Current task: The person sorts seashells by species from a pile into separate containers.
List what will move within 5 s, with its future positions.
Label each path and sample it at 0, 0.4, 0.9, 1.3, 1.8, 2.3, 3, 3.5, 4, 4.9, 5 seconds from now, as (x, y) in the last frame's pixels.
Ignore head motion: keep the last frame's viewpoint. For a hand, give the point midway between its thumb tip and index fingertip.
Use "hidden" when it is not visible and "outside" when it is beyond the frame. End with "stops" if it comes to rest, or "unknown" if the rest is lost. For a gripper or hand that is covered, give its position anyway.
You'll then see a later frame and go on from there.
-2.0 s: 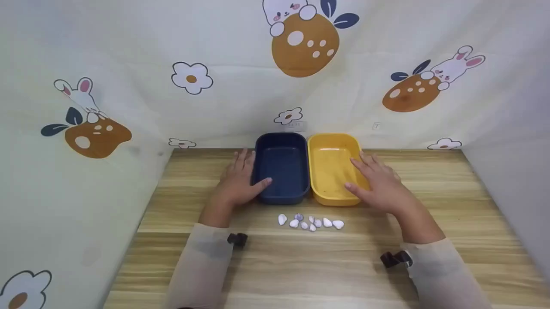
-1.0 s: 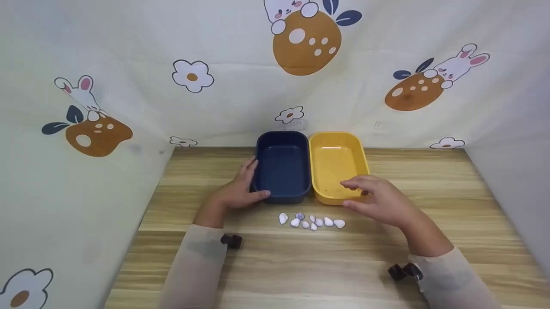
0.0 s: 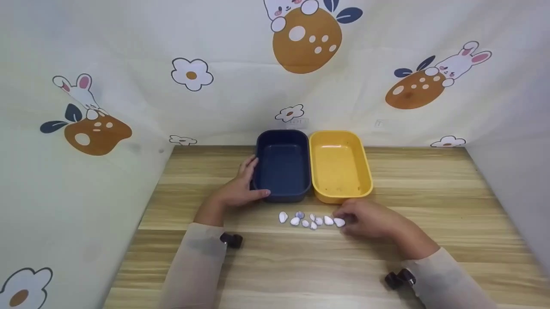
white teardrop seashell: (339, 222) (340, 223) (335, 217) (329, 190) (307, 173) (298, 171) (294, 175) (302, 174) stops
right hand: (335, 228) (334, 229) (330, 222) (323, 195) (302, 177) (292, 175) (290, 177) (290, 178) (290, 186) (323, 202) (325, 204)

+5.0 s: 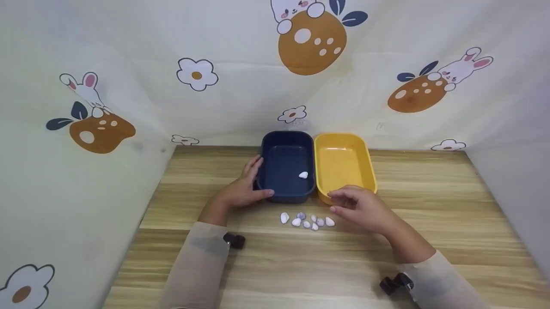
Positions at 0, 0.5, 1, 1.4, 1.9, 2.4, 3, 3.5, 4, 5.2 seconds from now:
white oval seashell: (330, 221) (330, 221) (330, 222) (331, 227) (327, 227) (321, 214) (311, 191) (301, 179) (294, 175) (294, 175)
right hand: (326, 206) (323, 218) (325, 227) (326, 231) (323, 232) (318, 219) (306, 193) (295, 180) (294, 180) (309, 205)

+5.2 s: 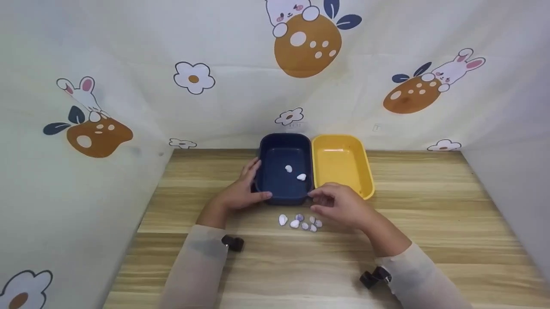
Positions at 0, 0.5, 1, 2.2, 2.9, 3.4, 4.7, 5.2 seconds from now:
small round pale seashell: (319, 224) (319, 224) (319, 224) (317, 222) (319, 222) (330, 205) (352, 181) hidden
right hand: (307, 207) (315, 216) (314, 226) (315, 228) (316, 229) (327, 211) (347, 184) (346, 185)

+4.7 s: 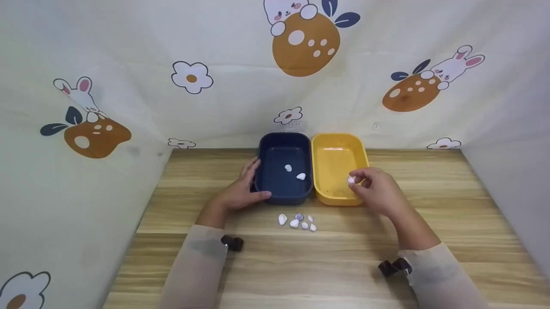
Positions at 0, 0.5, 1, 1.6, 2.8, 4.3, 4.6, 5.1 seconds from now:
small white seashell: (313, 227) (313, 227) (313, 227) (313, 227) (312, 227) (319, 211) (328, 199) (351, 181)
right hand: (347, 183) (345, 184) (335, 191) (316, 208) (310, 231) (316, 216) (325, 203) (346, 184)

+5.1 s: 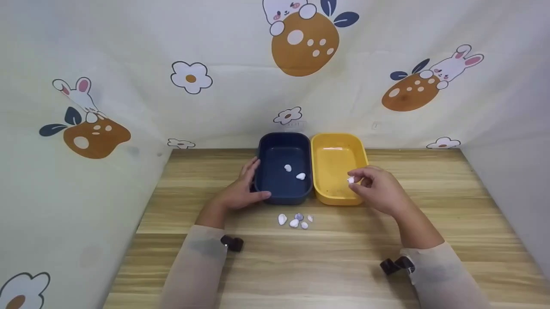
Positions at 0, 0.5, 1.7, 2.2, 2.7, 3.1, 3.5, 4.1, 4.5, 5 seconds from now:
small white seashell: (351, 180) hidden hidden (358, 194) stops
tiny narrow white seashell: (310, 218) (310, 218) (310, 218) (310, 218) (310, 218) (310, 221) (310, 222) (311, 224) (313, 221) (319, 207)
right hand: (346, 183) (347, 183) (321, 200) (308, 215) (305, 223) (307, 226) (307, 227) (308, 228) (308, 226) (317, 212)

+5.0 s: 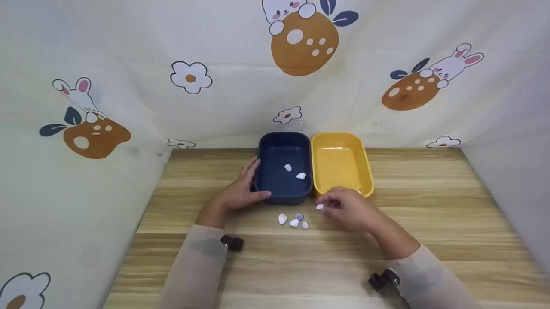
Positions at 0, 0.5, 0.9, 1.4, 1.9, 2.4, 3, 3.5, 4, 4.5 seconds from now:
tiny narrow white seashell: (320, 207) (338, 188) (344, 183) (325, 187) (325, 187) (325, 187) (325, 187) (325, 187) (325, 187) hidden
small lilac-white seashell: (304, 225) (304, 225) (304, 225) (304, 225) (304, 225) (304, 225) (304, 225) (304, 225) (305, 224) (310, 202)
right hand: (317, 212) (335, 193) (340, 188) (328, 191) (299, 199) (297, 212) (298, 227) (301, 230) (301, 229) (305, 207)

